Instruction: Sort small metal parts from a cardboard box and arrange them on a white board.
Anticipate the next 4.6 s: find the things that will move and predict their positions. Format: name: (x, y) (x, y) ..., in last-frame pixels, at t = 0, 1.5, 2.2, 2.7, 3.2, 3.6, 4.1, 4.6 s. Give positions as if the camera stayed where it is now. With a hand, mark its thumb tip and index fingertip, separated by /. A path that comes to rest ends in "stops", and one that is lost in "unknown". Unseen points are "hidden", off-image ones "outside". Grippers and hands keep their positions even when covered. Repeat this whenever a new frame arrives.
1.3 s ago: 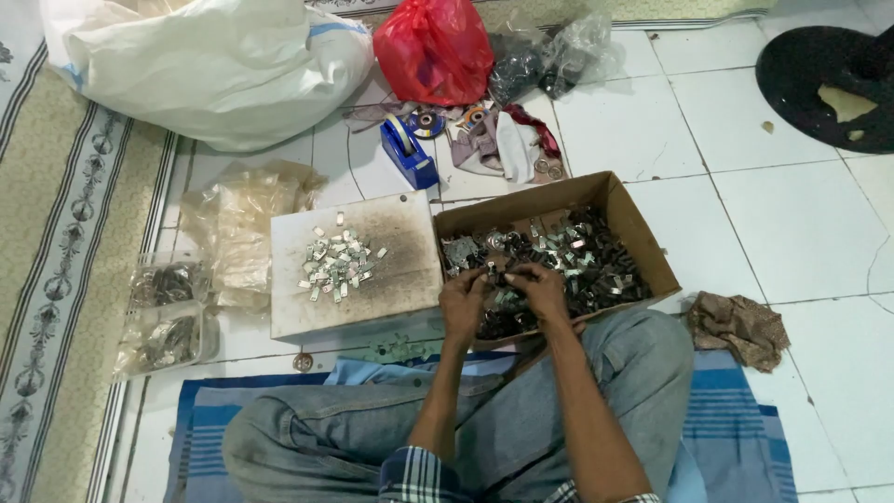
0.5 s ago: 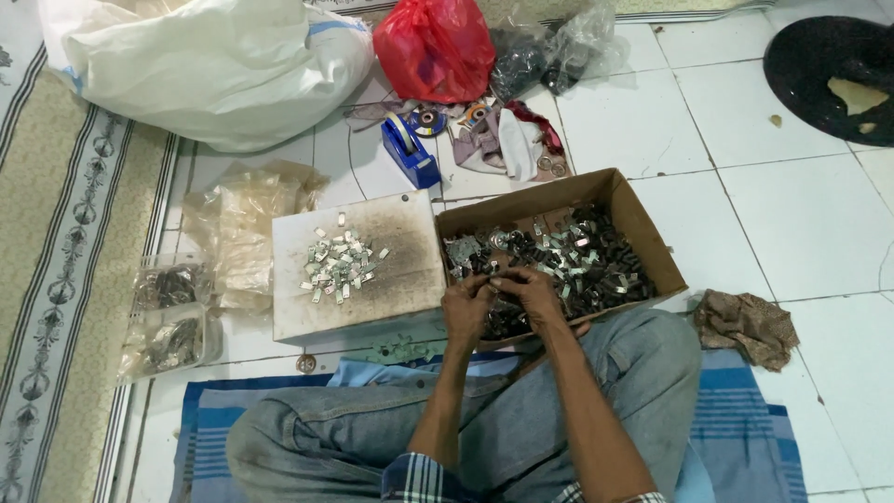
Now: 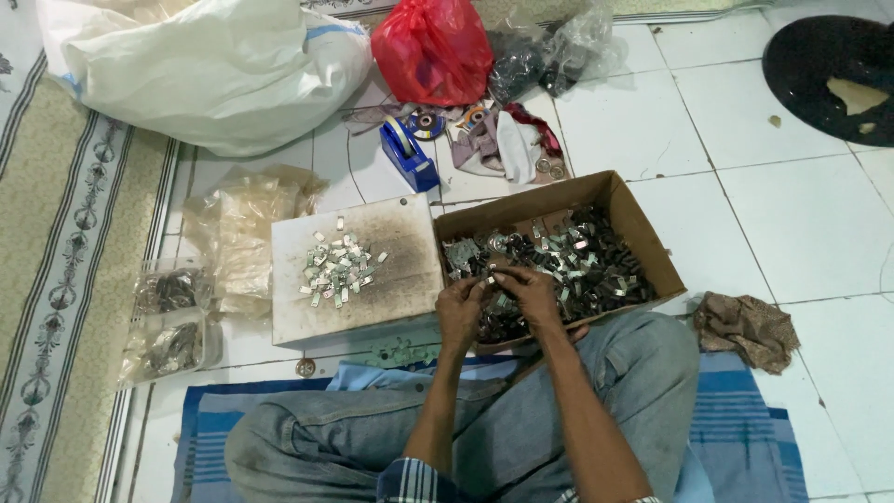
right hand: (492, 274)/(494, 266) (489, 279)/(492, 272) (517, 296)/(517, 295) (497, 291)/(493, 279) (491, 277)/(494, 262) (498, 272)/(496, 262) (498, 268)/(498, 263) (507, 289)/(504, 281)

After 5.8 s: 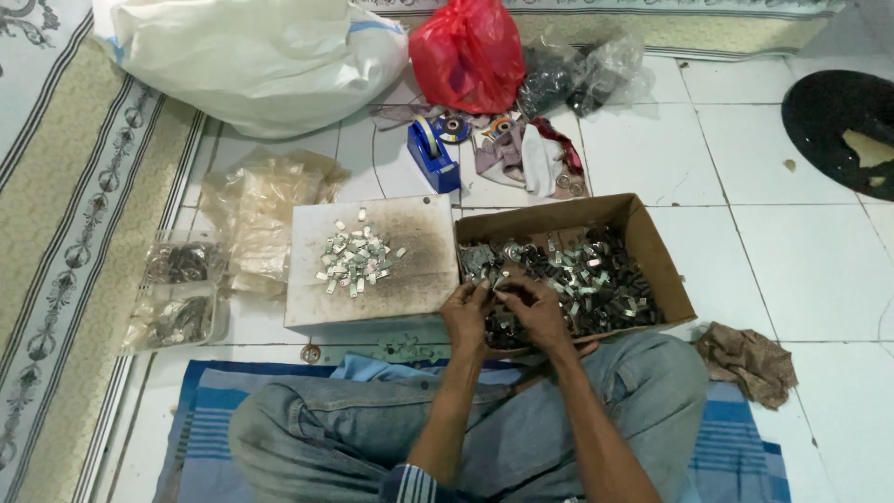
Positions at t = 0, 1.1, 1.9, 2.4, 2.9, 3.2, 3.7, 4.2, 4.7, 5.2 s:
bunch of small silver metal plates: (489, 285) (366, 266) hidden hidden hidden hidden hidden hidden hidden hidden
left hand: (487, 282)/(486, 282) (368, 280)/(362, 264) (479, 276)/(479, 275) (495, 305)/(493, 313) (495, 304)/(498, 319) (495, 310)/(496, 325) (492, 309)/(492, 324) (495, 298)/(491, 277) (505, 273)/(501, 264) (494, 265)/(488, 262)
right hand: (498, 293)/(497, 283) (400, 273)/(400, 257) (510, 266)/(507, 259) (536, 283)/(542, 286) (511, 295)/(515, 298) (525, 284)/(531, 292) (511, 284)/(517, 296) (502, 283)/(506, 284) (501, 272)/(500, 263) (497, 295)/(490, 284)

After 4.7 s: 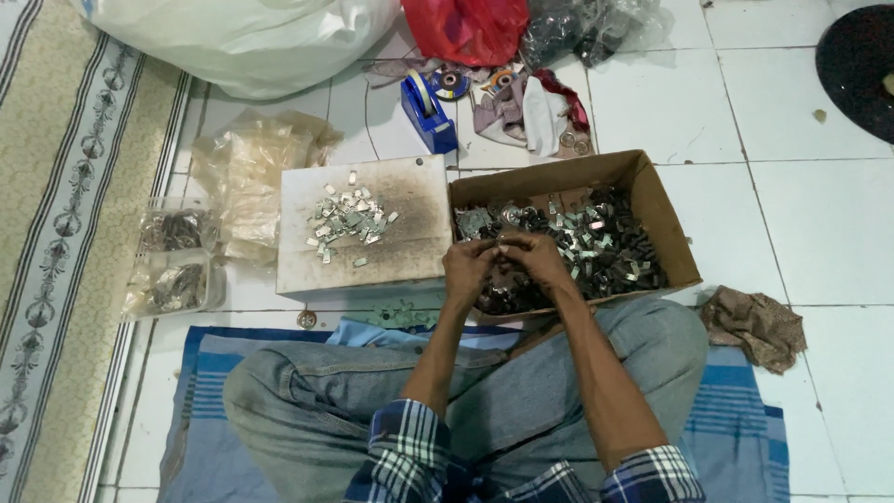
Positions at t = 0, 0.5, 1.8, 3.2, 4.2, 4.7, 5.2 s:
right hand: (500, 252)/(500, 242) (498, 273)/(491, 262) (489, 284)/(491, 278) (523, 258)/(519, 253) (530, 241)/(528, 237) (525, 239)/(519, 233) (541, 230)/(534, 224)

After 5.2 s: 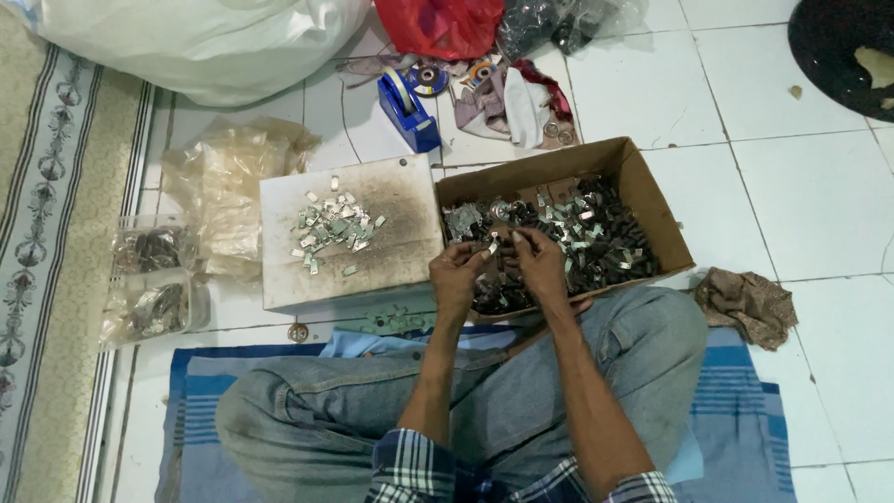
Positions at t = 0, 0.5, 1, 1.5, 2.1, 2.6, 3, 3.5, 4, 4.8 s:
left hand: (492, 251)/(481, 242) (497, 257)/(487, 250) (490, 254)/(481, 248) (492, 260)/(481, 252) (496, 256)/(485, 249) (506, 259)/(491, 248) (501, 259)/(487, 249) (501, 264)/(495, 251) (497, 268)/(505, 260) (490, 259)/(497, 254)
right hand: (519, 235)/(513, 229) (481, 282)/(482, 266) (488, 276)/(485, 279) (502, 284)/(500, 274) (505, 252)/(510, 245) (508, 253)/(507, 245) (504, 255)/(504, 248) (523, 273)/(531, 270) (519, 266)/(521, 260) (487, 255)/(485, 241)

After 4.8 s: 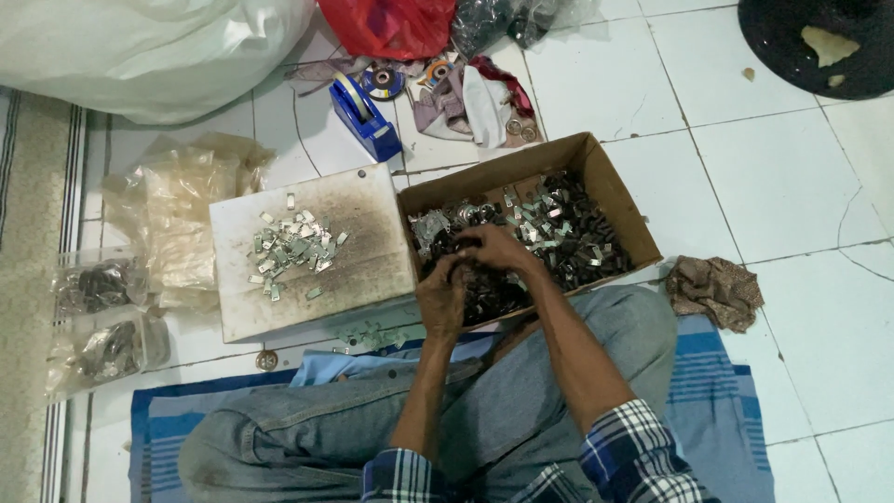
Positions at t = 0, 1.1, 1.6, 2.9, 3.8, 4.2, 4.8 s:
bunch of small silver metal plates: (458, 260) (457, 267) (455, 267) (458, 259) (337, 256) hidden hidden
left hand: (460, 263)/(467, 258) (460, 268)/(463, 263) (459, 268)/(462, 266) (462, 267)/(465, 259) (338, 260)/(333, 253) (353, 311)/(328, 283) (457, 308)/(464, 295)
right hand: (459, 256)/(456, 242) (470, 245)/(481, 224) (495, 230)/(501, 222) (488, 252)/(487, 240) (346, 265)/(339, 246) (349, 284)/(342, 280) (461, 265)/(460, 250)

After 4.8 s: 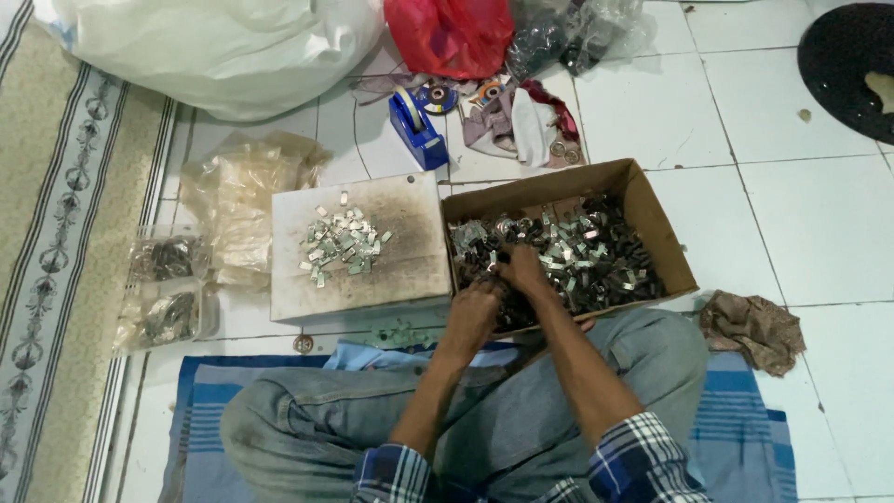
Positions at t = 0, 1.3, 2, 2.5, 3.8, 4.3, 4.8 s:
bunch of small silver metal plates: hidden (491, 256) (488, 249) (491, 252) (492, 246) (456, 247) hidden
left hand: (490, 309)/(498, 297) (487, 253)/(487, 272) (489, 243)/(494, 242) (494, 247)/(496, 240) (495, 245)/(493, 239) (457, 242)/(456, 239) (318, 258)/(302, 253)
right hand: (496, 269)/(497, 255) (496, 277)/(491, 264) (491, 277)/(488, 264) (475, 281)/(490, 252) (501, 238)/(503, 231) (464, 236)/(460, 228) (395, 243)/(386, 227)

